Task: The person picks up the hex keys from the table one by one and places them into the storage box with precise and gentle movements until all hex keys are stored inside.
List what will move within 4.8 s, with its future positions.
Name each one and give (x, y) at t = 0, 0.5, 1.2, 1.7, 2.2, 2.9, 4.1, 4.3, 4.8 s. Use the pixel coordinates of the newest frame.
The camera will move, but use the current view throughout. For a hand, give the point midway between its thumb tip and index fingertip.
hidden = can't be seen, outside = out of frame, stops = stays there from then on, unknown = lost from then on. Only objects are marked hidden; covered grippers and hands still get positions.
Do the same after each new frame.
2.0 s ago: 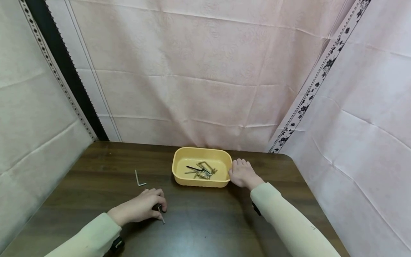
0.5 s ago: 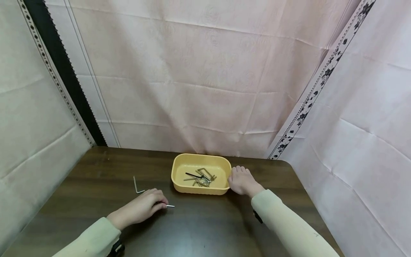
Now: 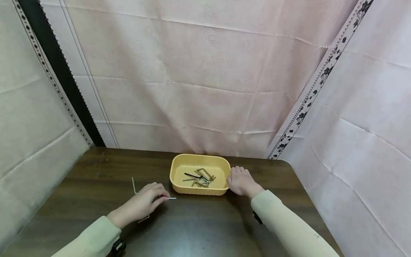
silver hex key: (169, 198) (182, 179) (188, 172) (191, 177) (187, 184) stops
left hand: (167, 199) (178, 180) (188, 173) (188, 175) (189, 175) (170, 181) (148, 208) stops

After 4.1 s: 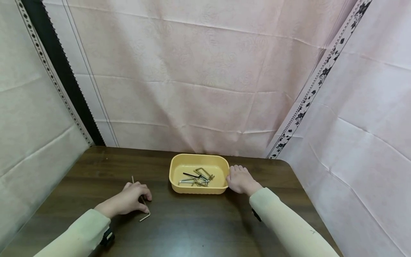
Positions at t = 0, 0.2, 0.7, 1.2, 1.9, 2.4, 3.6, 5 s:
silver hex key: (146, 208) (149, 209) (149, 207) (152, 205) (159, 191) (169, 180) (192, 167) (187, 180)
left hand: (148, 206) (149, 206) (147, 208) (149, 205) (156, 192) (166, 180) (189, 169) (185, 172)

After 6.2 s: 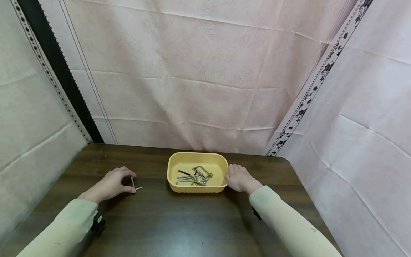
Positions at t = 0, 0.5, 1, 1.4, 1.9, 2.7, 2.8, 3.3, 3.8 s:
silver hex key: (133, 184) (134, 185) (134, 185) (134, 185) (134, 185) (146, 173) (150, 170) (170, 163) (190, 166)
left hand: (134, 184) (133, 184) (132, 184) (130, 185) (129, 186) (142, 174) (145, 171) (167, 164) (188, 167)

